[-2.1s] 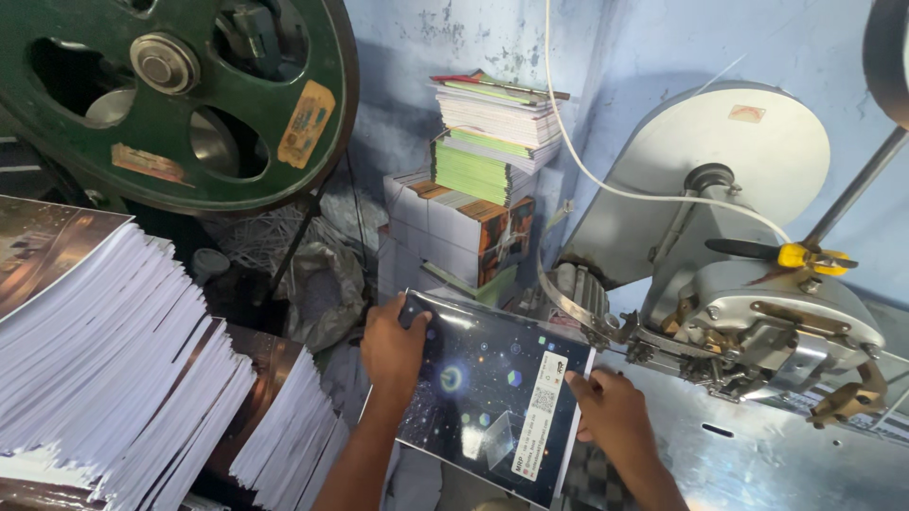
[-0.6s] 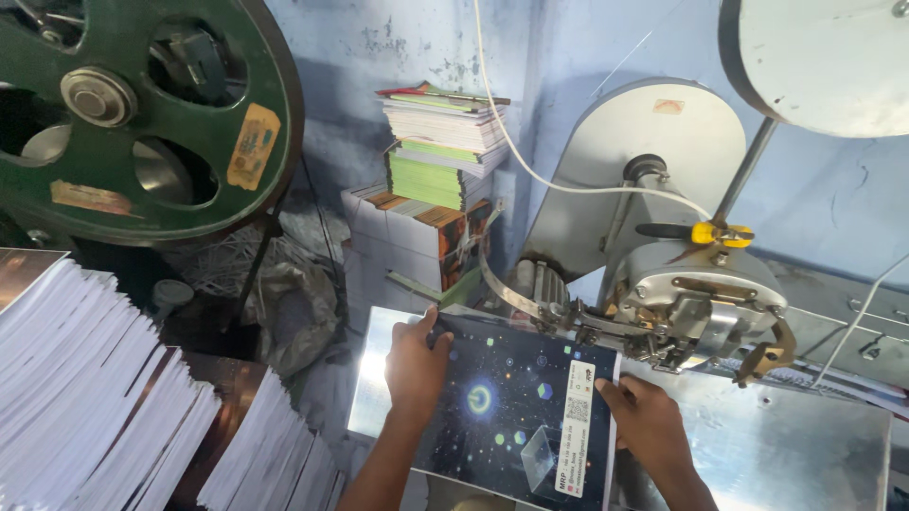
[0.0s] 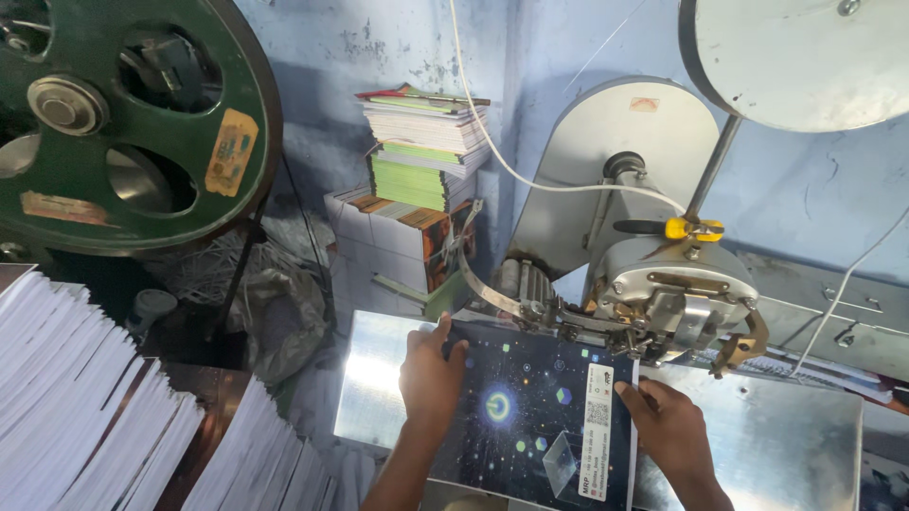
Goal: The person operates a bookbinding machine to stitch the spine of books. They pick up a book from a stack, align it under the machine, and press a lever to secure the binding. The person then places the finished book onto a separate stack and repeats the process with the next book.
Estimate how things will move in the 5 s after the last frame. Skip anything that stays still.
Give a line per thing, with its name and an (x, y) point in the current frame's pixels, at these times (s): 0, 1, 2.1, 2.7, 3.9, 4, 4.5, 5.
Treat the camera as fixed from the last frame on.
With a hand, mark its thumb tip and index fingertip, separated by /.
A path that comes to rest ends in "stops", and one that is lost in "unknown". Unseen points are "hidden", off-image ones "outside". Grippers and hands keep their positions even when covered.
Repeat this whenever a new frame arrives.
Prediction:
dark blue space-themed notebook: (531, 417) (560, 420) (577, 424) (577, 424) (607, 429) (611, 430) (632, 434) (645, 438)
left hand: (462, 345)/(444, 315) (490, 348)/(470, 318) (506, 355)/(484, 323) (505, 354)/(482, 322) (526, 368)/(517, 342) (529, 371)/(520, 344) (552, 374)/(542, 347) (563, 376)/(554, 348)
right hand: (621, 388)/(629, 404) (653, 396)/(679, 403) (673, 386)/(677, 355) (673, 385)/(677, 351) (676, 397)/(679, 350) (666, 393)/(677, 351) (656, 393)/(669, 356) (668, 397)/(674, 352)

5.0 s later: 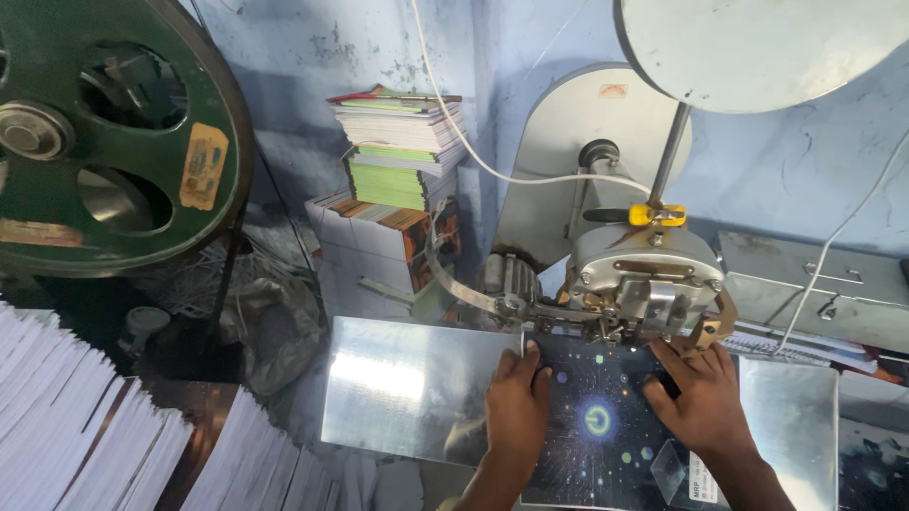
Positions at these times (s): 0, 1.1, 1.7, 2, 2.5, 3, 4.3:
dark blue space-themed notebook: (628, 427) (637, 430) (649, 433) (668, 436) (688, 437) (702, 437) (715, 439)
left hand: (544, 370)/(534, 343) (553, 373)/(543, 346) (564, 376)/(555, 350) (581, 382)/(570, 352) (595, 390)/(588, 353) (608, 392)/(599, 354) (617, 392)/(607, 352)
right hand: (650, 385)/(654, 340) (657, 387)/(661, 339) (659, 381)/(665, 342) (637, 376)/(646, 352) (638, 371)/(653, 344) (653, 368)/(667, 343) (662, 371)/(680, 348)

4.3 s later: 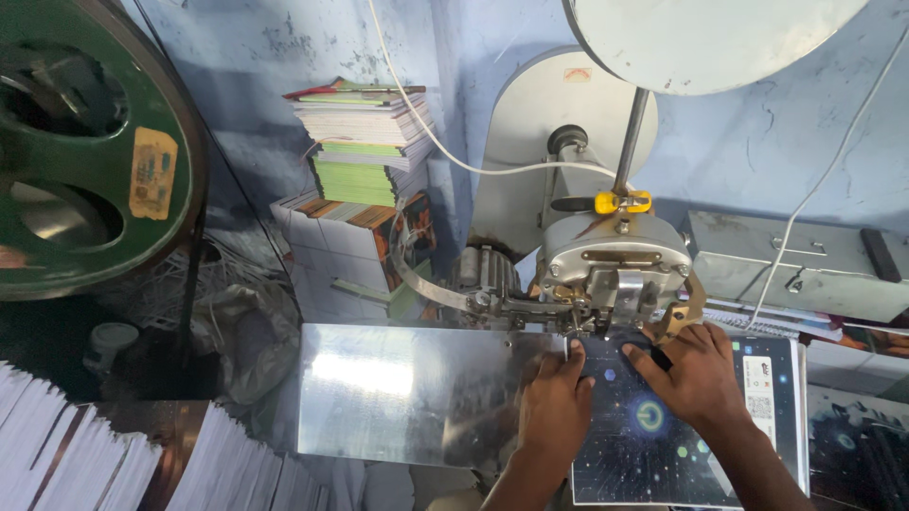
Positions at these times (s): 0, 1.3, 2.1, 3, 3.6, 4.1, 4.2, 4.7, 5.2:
dark blue space-themed notebook: (685, 422) (701, 422) (727, 415) (793, 411) (842, 391) outside outside outside (855, 392)
left hand: (589, 381)/(577, 342) (591, 393)/(589, 347) (582, 398)/(587, 355) (586, 405)/(590, 367) (596, 417)/(596, 372) stops
right hand: (632, 357)/(650, 332) (688, 390)/(670, 332) (713, 380)/(697, 331) (783, 371)/(783, 343) (873, 376)/(878, 354) outside outside outside (838, 391)/(829, 352)

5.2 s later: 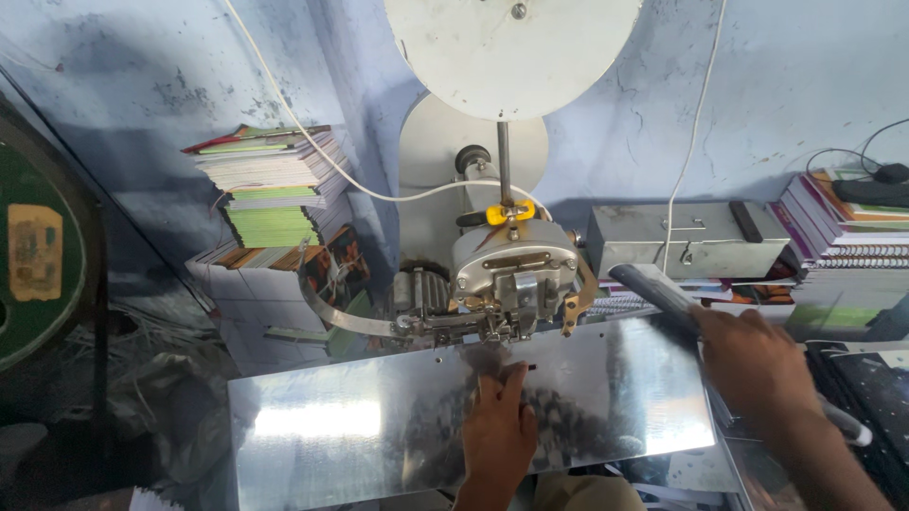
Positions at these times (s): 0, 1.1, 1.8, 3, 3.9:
dark blue space-themed notebook: (724, 341) (701, 365) (702, 365) (701, 364) (695, 369)
left hand: (527, 413)/(520, 368) (592, 374)/(595, 377) (618, 328)/(629, 349) (619, 334)/(630, 353) (623, 336)/(633, 363)
right hand: (711, 343)/(702, 310) (628, 357)/(636, 320) (623, 351)/(634, 320) (685, 448)/(697, 412) (741, 450)/(751, 448)

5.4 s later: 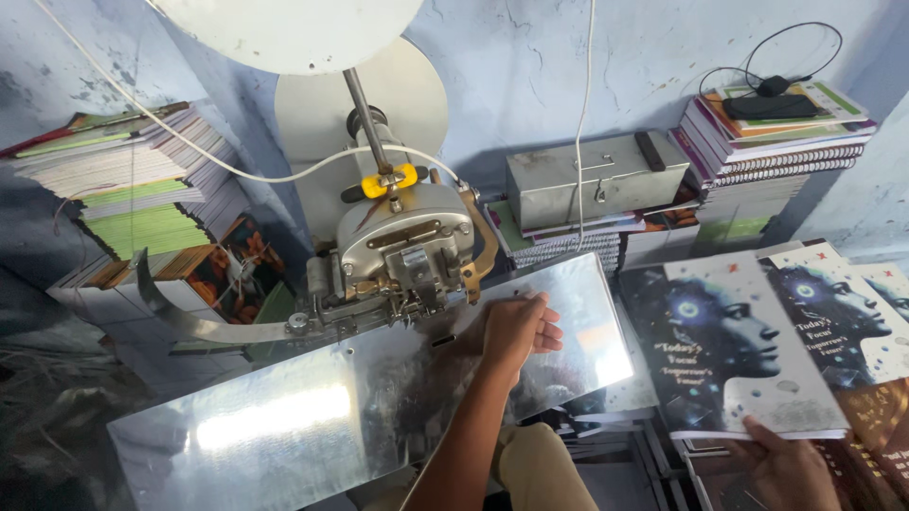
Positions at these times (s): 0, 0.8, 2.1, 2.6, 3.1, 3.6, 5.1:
dark blue space-themed notebook: (724, 345) (622, 403) (580, 415) (591, 412) (602, 408) stops
left hand: (542, 297)/(555, 319) (543, 299)/(556, 323) (546, 300)/(557, 325) (545, 301)/(557, 325) (547, 301)/(558, 325) (547, 301)/(559, 325) (436, 349)/(444, 364)
right hand: (755, 418)/(760, 399) (653, 431)/(652, 436) (600, 412)/(611, 408) (627, 389)/(631, 391) (659, 313)/(649, 312) (600, 263)/(598, 243) (565, 276)/(563, 259)

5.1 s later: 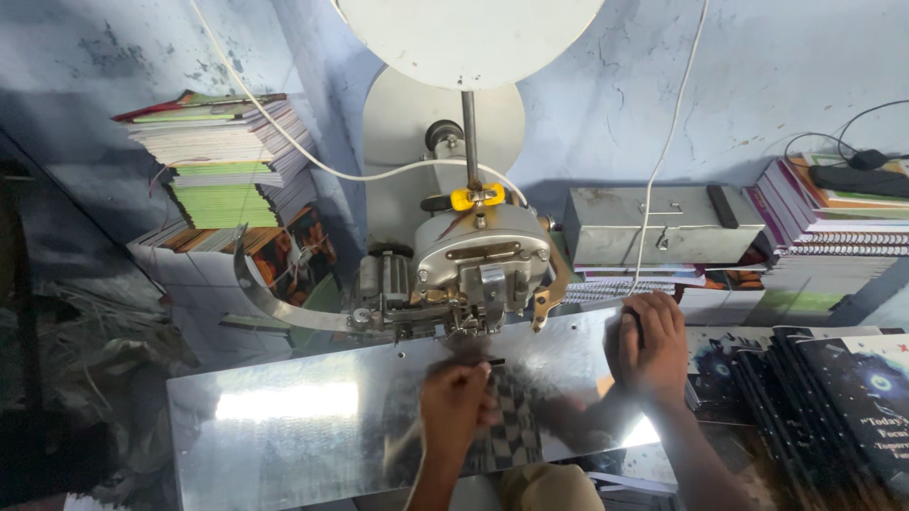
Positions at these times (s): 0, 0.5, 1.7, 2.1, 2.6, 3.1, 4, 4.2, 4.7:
left hand: (484, 368)/(489, 384) (437, 368)/(434, 396) (379, 412)/(327, 366) (334, 418)/(330, 370) (344, 419)/(326, 373) (343, 417)/(327, 375) (342, 429)/(326, 387) (320, 432)/(312, 394) (120, 444)/(79, 398)
right hand: (630, 319)/(629, 301) (629, 319)/(628, 301) (533, 380)/(545, 339) (448, 403)/(440, 368) (387, 383)/(374, 346) (344, 368)/(336, 332) (319, 361)/(343, 345) stops

